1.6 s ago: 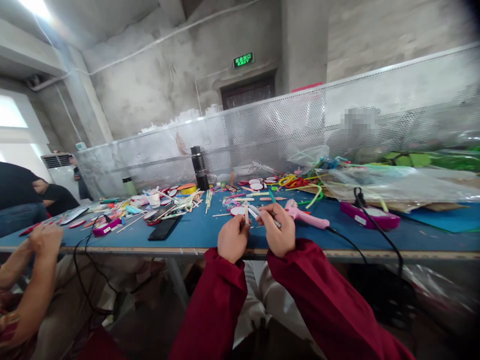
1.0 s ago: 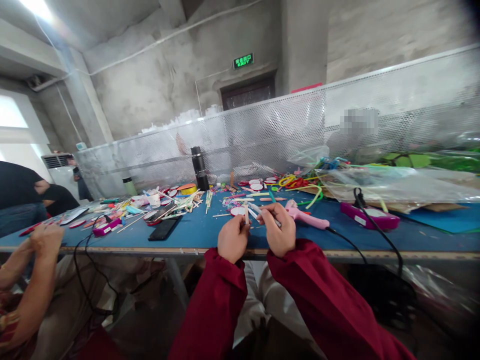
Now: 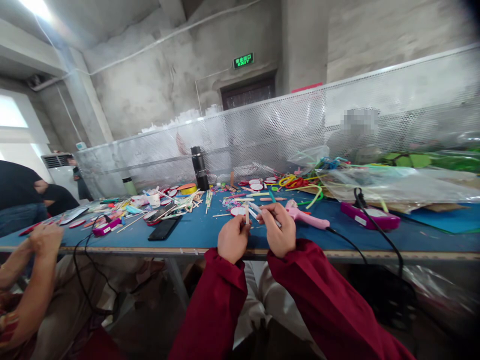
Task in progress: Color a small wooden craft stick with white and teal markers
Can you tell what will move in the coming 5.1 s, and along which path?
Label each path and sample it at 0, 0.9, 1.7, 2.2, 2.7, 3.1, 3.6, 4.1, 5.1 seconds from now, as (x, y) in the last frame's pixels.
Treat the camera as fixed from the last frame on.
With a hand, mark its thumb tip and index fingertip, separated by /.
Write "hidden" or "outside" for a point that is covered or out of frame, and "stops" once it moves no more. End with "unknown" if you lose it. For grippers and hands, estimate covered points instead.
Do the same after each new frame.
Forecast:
left hand: (248, 226)/(251, 225) (249, 225)/(252, 225) (248, 226)/(251, 224) (248, 225)/(251, 223) (247, 224)/(250, 223) (247, 224)/(251, 223) (250, 224)/(252, 223) (258, 223)/(258, 224) (257, 224)/(257, 226)

